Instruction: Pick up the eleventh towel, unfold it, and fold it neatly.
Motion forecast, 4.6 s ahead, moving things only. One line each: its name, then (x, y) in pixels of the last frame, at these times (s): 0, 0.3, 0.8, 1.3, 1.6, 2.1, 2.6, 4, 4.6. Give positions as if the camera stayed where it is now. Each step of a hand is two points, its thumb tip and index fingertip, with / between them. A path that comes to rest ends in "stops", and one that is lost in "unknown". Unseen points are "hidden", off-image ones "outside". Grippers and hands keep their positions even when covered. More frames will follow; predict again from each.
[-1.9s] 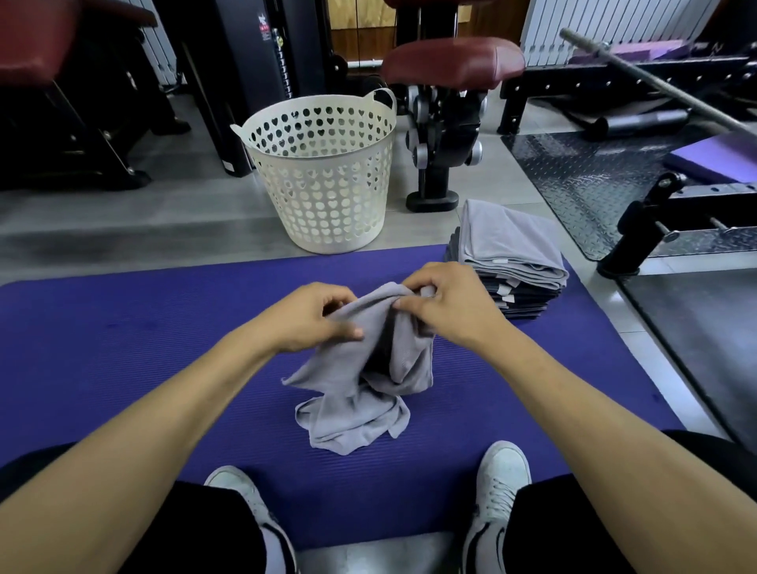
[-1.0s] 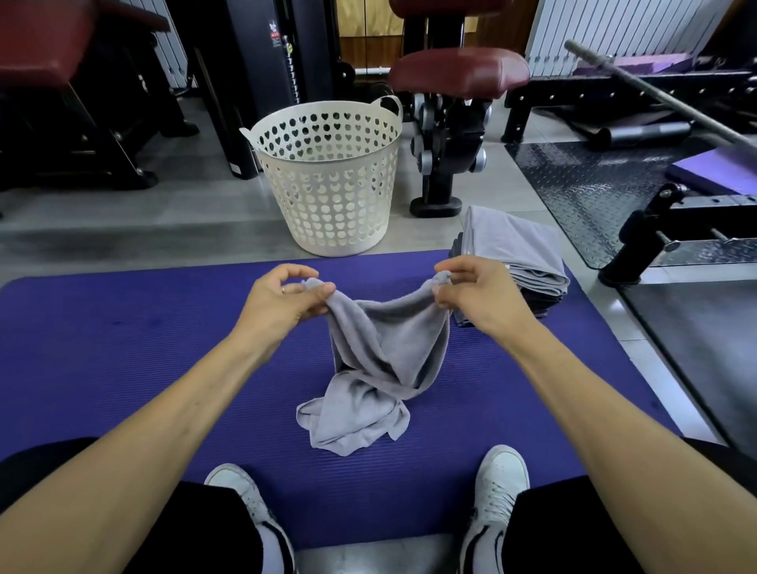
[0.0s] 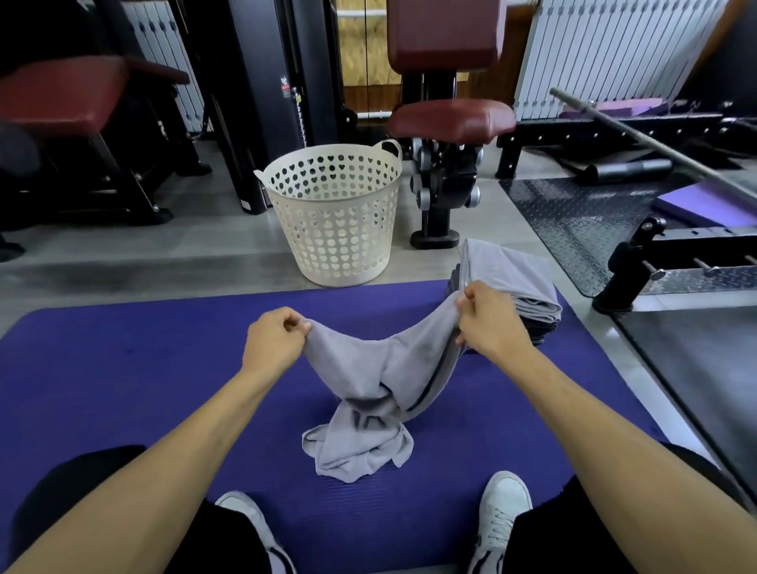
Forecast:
light grey towel: (374, 388) (376, 348) (351, 190) (347, 181) (355, 101) (339, 30) (325, 223) (364, 417) (366, 421)
left hand: (306, 320)/(308, 328) (285, 206)/(288, 211) outside outside outside outside outside (308, 363)/(306, 362) (306, 359)/(305, 360)
right hand: (466, 295)/(462, 307) (486, 150)/(470, 182) outside outside outside outside outside (373, 342)/(375, 349) (357, 357)/(356, 360)

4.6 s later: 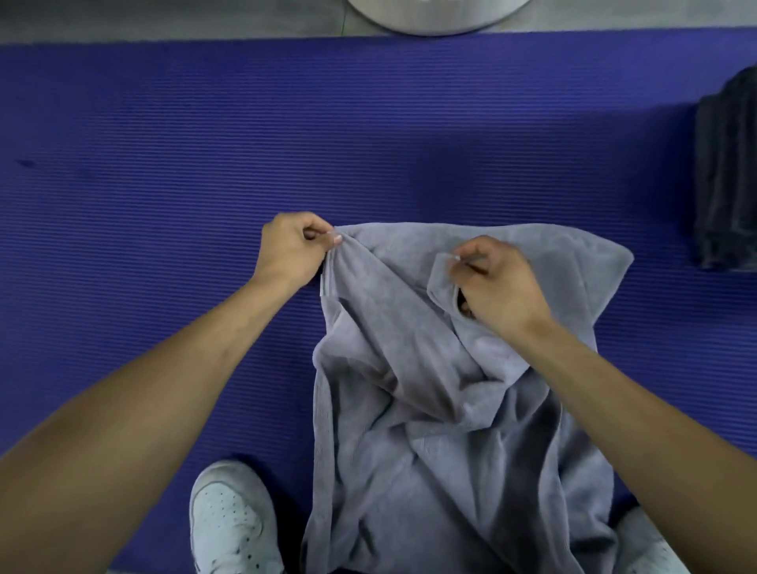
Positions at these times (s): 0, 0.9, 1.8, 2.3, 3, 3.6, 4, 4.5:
light grey towel: (455, 408) (465, 410) (495, 411) (480, 417) hidden hidden hidden outside
left hand: (339, 235)/(336, 234) (428, 244)/(426, 248) (505, 271)/(503, 273) (493, 266)/(497, 267) unknown
right hand: (455, 257)/(450, 262) (519, 255)/(518, 261) (626, 255)/(625, 258) (617, 261)/(628, 259) unknown

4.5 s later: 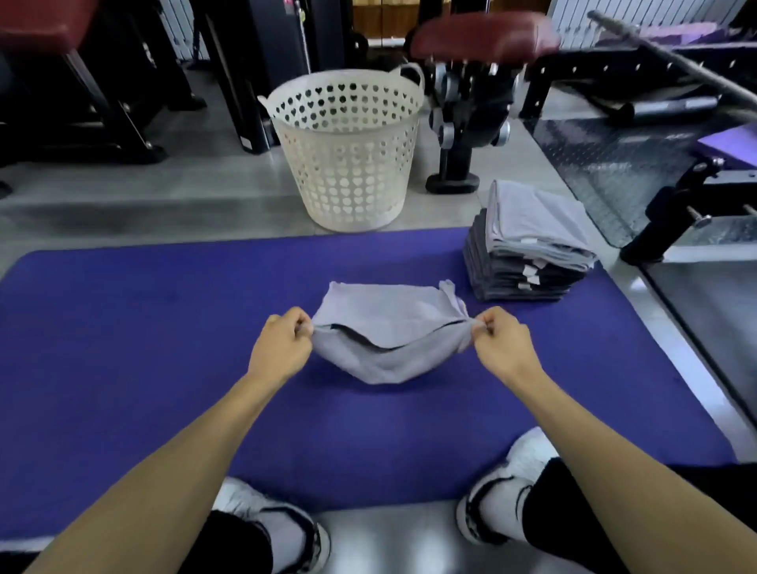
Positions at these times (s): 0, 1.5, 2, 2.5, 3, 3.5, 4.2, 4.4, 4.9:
light grey towel: (388, 329) (394, 410) (397, 409) (397, 407) (394, 410) (395, 409) (395, 407) (394, 405) (386, 400)
left hand: (301, 329)/(306, 335) (427, 363)/(429, 343) (428, 363)/(429, 343) (426, 363)/(427, 344) (427, 363)/(428, 344) (427, 364)/(428, 344) (427, 363)/(428, 344) (418, 360)/(423, 346) (329, 318)/(331, 315)
right hand: (482, 329)/(477, 334) (456, 326)/(449, 324) (470, 327)/(468, 323) (472, 326)/(470, 326) (470, 332)/(468, 330) (472, 327)/(473, 328) (470, 328)/(475, 329) (470, 323)/(465, 324) (381, 331)/(379, 330)

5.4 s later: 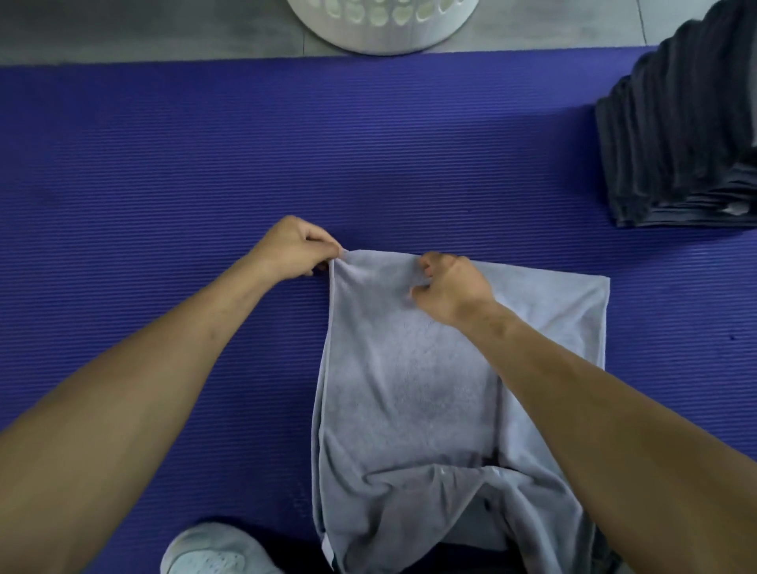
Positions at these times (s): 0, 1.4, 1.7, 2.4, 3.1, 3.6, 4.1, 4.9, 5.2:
light grey towel: (450, 396) (473, 426) (473, 426) (483, 424) (483, 434) (477, 422) (488, 438) (480, 428) (463, 387)
left hand: (341, 250)/(346, 254) (486, 476)/(486, 484) outside outside outside outside outside outside outside
right hand: (418, 285)/(421, 265) (644, 527)/(634, 511) outside outside outside outside outside outside outside

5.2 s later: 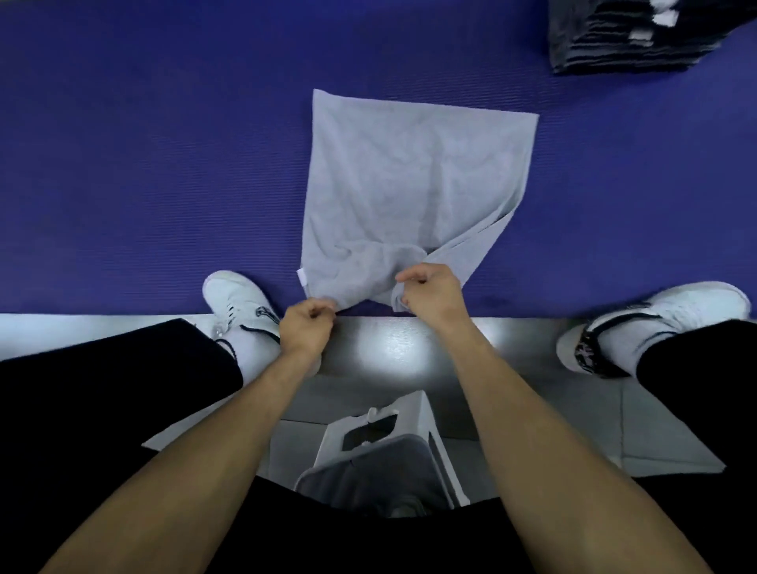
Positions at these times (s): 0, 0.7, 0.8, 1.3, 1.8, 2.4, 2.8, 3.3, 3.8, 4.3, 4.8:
light grey towel: (412, 199) (409, 199) (407, 199) (405, 196) (408, 195) (434, 197) (407, 180) outside (406, 236) (386, 240) (404, 243)
left hand: (328, 311)/(338, 309) (327, 304)/(320, 308) (326, 306)/(321, 309) (312, 308)/(314, 311) (330, 253)/(332, 235) (255, 27)/(252, 44) outside outside (292, 172)/(291, 184) (466, 238)/(472, 220) (493, 195)/(491, 204)
right hand: (415, 289)/(395, 282) (399, 300)/(384, 294) (400, 302)/(384, 295) (395, 300)/(389, 283) (452, 244)/(452, 258) outside/(643, 3) outside outside (538, 200)/(529, 211) (491, 237)/(479, 236) (511, 242)/(508, 264)

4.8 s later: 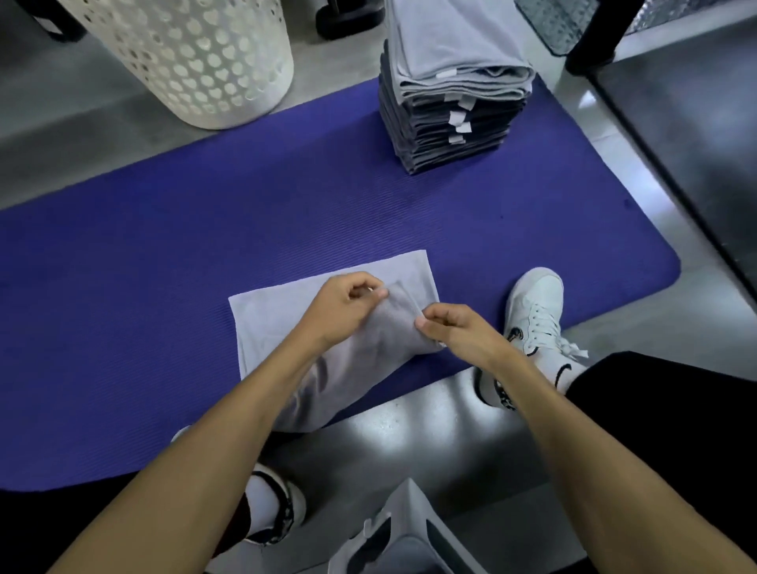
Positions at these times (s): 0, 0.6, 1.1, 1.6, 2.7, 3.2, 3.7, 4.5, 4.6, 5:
light grey towel: (337, 346) (370, 322) (368, 318) (355, 317) (261, 218) (292, 297) (243, 258) (271, 329) (268, 312) (282, 326)
left hand: (385, 290)/(387, 298) (412, 250)/(409, 258) (415, 248)/(407, 250) (401, 237)/(395, 244) (118, 175)/(120, 175) (148, 199)/(131, 204) (114, 195)/(116, 195) (108, 256)/(119, 255) (117, 271)/(128, 276) (158, 227)/(164, 238)
right hand: (415, 321)/(420, 338) (447, 325)/(439, 332) (457, 334)/(445, 340) (451, 329)/(443, 334) (357, 98)/(354, 101) (386, 125)/(373, 134) (374, 155)/(352, 157) (351, 179)/(346, 173) (351, 177)/(336, 170) (373, 174)/(392, 193)

